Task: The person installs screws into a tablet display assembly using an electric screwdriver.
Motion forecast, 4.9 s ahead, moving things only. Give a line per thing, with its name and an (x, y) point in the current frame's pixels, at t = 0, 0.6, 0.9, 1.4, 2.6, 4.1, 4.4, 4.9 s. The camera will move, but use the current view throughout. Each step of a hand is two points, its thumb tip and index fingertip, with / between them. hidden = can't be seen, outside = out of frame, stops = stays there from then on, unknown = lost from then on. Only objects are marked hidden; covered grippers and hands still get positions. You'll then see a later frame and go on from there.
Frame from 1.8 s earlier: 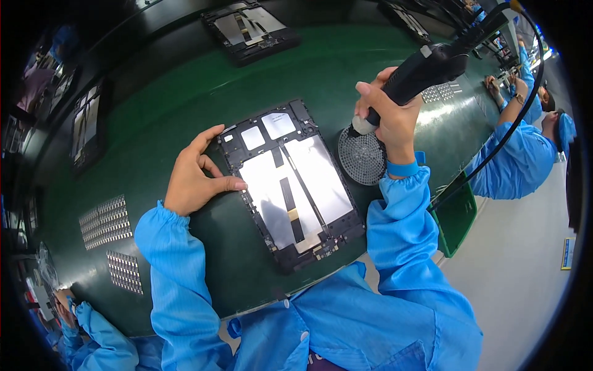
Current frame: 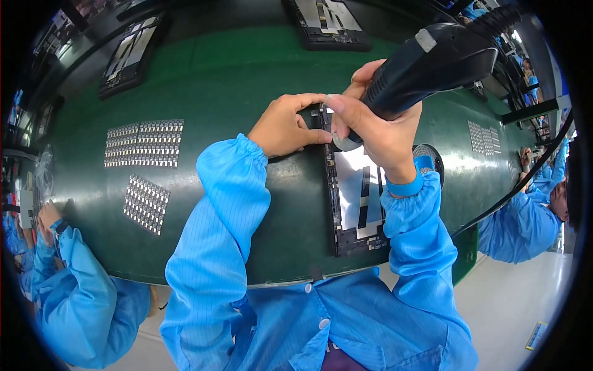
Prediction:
black electric screwdriver: (417, 72) (416, 77) (417, 87) (479, 132) (444, 166) (444, 116) (473, 139) (456, 128)
tablet display assembly: (357, 185) (357, 185) (358, 188) (365, 178) (382, 40) (339, 26) stops
tablet display assembly: (326, 20) (326, 20) (326, 20) (326, 20) (326, 20) (317, 165) (343, 181) (346, 175)
left hand: (329, 138)/(327, 105) (328, 139)/(327, 106) (328, 137)/(325, 102) (319, 130)/(307, 95) (352, 70)/(343, 63) (291, 230)/(312, 197) (331, 261)/(331, 231) (260, 162)/(247, 150)
right hand: (331, 101)/(350, 73) (329, 102)/(345, 98) (324, 115)/(345, 90) (430, 116)/(451, 101) (388, 208)/(407, 169) (430, 128)/(437, 118) (483, 149)/(449, 116) (424, 126)/(433, 111)

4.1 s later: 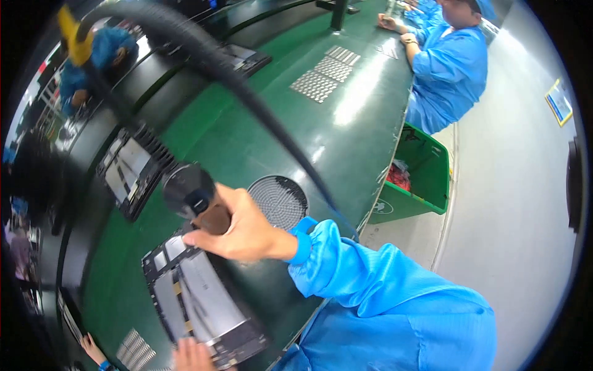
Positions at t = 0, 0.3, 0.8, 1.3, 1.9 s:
black electric screwdriver: (196, 197) (235, 179) (234, 166) (217, 183) (396, 9)
tablet display assembly: (199, 299) (227, 286) (221, 286) stops
left hand: (214, 358)/(196, 341) (274, 341)/(247, 331) (178, 321)/(168, 320) (182, 321)/(176, 319) (177, 324)/(170, 324)
right hand: (189, 238)/(193, 209) (239, 191)/(211, 175) (214, 203)/(212, 173) (204, 229)/(198, 195) (345, 8)/(365, 2)

